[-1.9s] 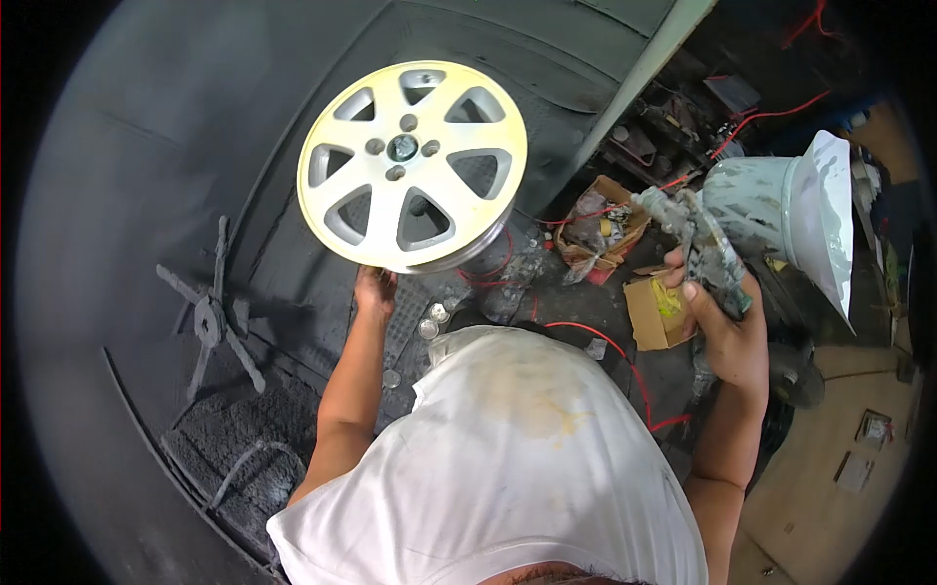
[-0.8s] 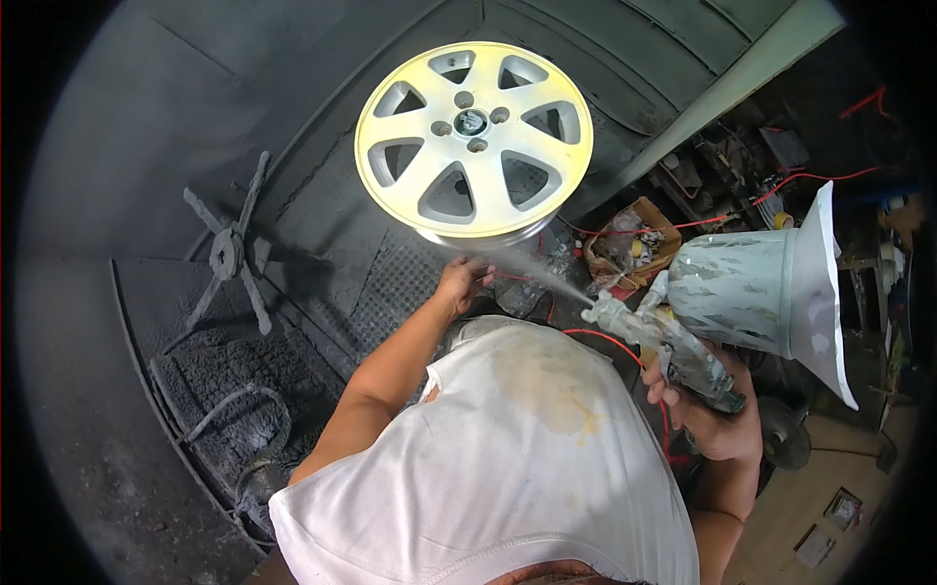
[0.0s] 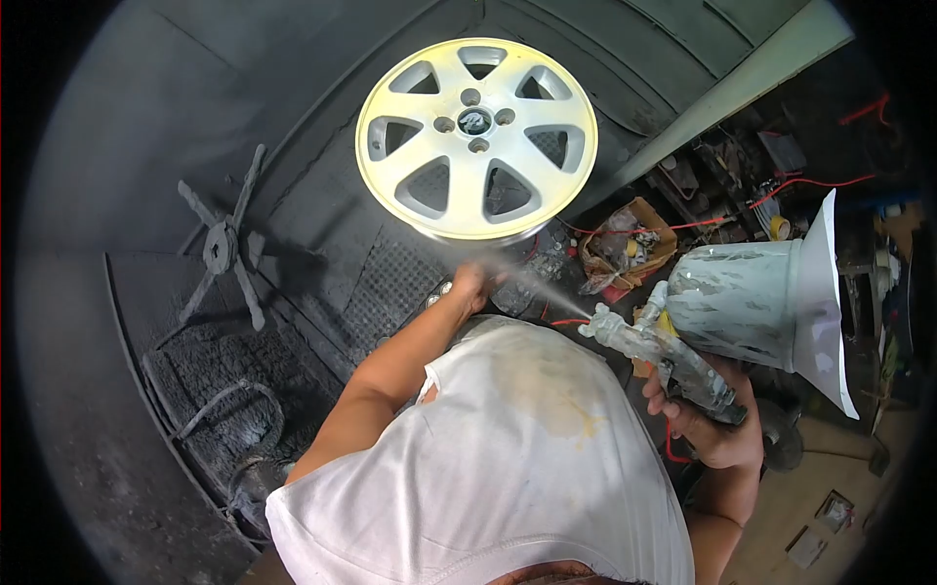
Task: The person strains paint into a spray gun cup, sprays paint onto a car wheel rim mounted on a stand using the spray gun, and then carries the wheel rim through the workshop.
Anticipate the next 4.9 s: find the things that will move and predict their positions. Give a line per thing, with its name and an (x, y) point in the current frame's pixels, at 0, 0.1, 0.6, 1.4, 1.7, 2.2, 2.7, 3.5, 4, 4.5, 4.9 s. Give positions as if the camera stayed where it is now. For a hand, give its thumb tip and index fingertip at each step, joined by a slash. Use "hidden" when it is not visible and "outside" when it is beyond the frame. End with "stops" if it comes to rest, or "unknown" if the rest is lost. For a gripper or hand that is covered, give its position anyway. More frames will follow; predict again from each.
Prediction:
paint spray gun with cup: (697, 325) (702, 323) (711, 321) (703, 309) (696, 279) (695, 131) (667, 108) (687, 100) (610, 168) (697, 59) (702, 170)
left hand: (482, 255)/(486, 248) (484, 255)/(487, 248) (430, 232)/(436, 231) (423, 230)/(429, 228) (396, 208)/(405, 208) (443, 237)/(455, 236) (418, 234)/(421, 225) (484, 249)/(486, 246) (473, 246)/(476, 249) (406, 217)/(417, 219) (459, 245)/(468, 244)
right hand: (667, 412)/(668, 348) (666, 408)/(665, 346) (681, 399)/(684, 337) (676, 395)/(679, 328) (668, 372)/(666, 305) (681, 217)/(665, 196) (661, 181)/(655, 164) (669, 176)/(663, 153) (598, 260)/(591, 237) (671, 117)/(672, 120) (679, 239)/(673, 213)

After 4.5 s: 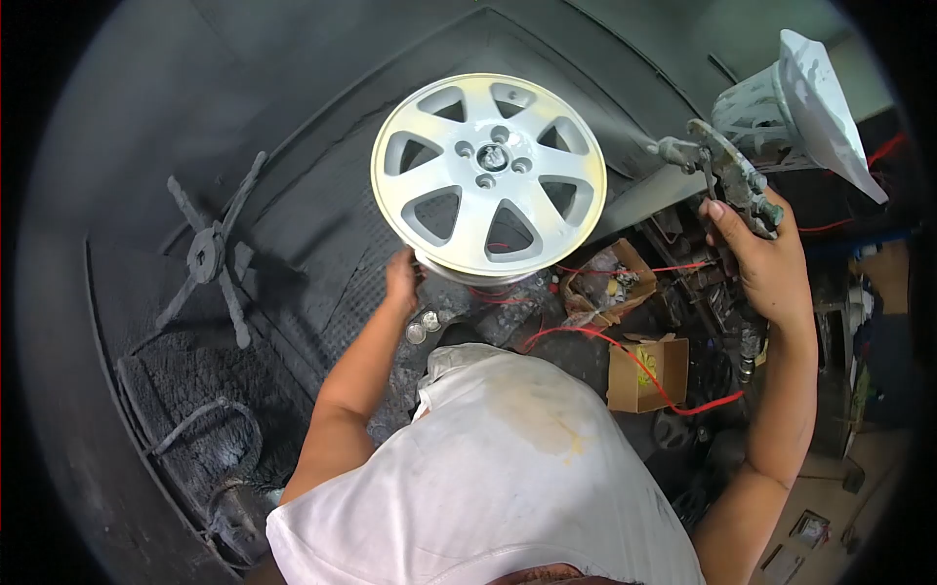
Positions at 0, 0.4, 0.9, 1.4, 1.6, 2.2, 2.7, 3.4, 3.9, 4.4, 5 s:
paint spray gun with cup: (741, 158) (724, 248) (655, 191) (714, 164) (735, 194) (654, 257) (685, 167) (687, 287) (671, 219) (735, 214) (732, 238)
left hand: (412, 248)/(421, 251) (462, 281)/(470, 281) (494, 288)/(497, 282) (444, 278)/(445, 276) (417, 253)/(423, 256) (503, 288)/(506, 283) (497, 293)/(497, 286) (456, 278)/(465, 278) (496, 291)/(501, 286) (497, 291)/(498, 286) (470, 310)/(470, 310)
right hand: (712, 207)/(709, 205) (700, 305)/(695, 281) (628, 266)/(617, 233) (684, 212)/(682, 192) (707, 247)/(708, 219) (625, 333)/(612, 292) (652, 225)/(648, 189) (660, 348)/(654, 326) (631, 289)/(631, 241) (699, 260)/(701, 232) (719, 307)/(714, 284)

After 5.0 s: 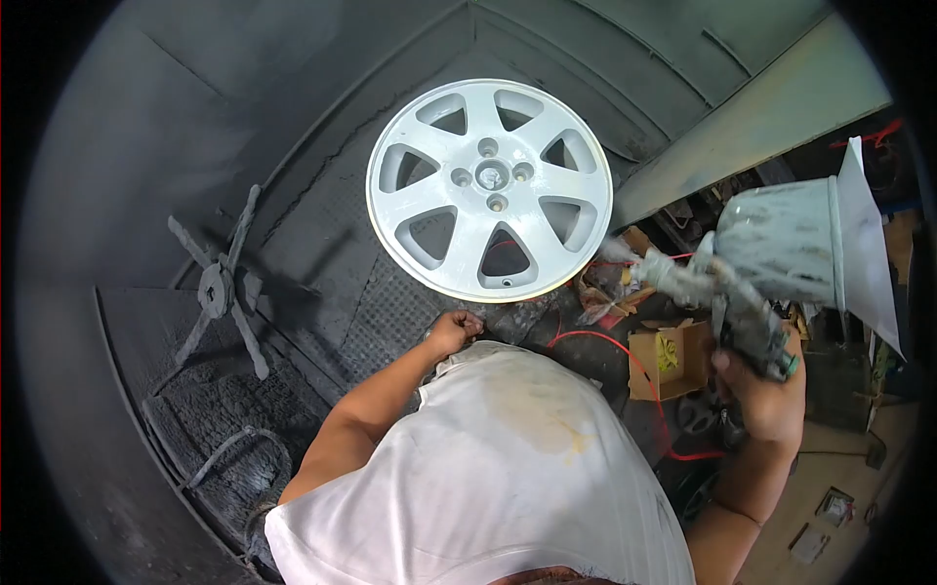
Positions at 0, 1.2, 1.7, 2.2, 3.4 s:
paint spray gun with cup: (739, 275) (777, 156) (458, 472) (280, 542) hidden
left hand: (480, 326)/(480, 325) (495, 472)/(497, 477) (539, 567)/(541, 566) (579, 538)/(580, 533) (607, 531)/(607, 528)
right hand: (722, 354)/(718, 327) (759, 214)/(752, 205) (475, 496)/(460, 466) (286, 560)/(287, 554) (561, 506)/(547, 490)

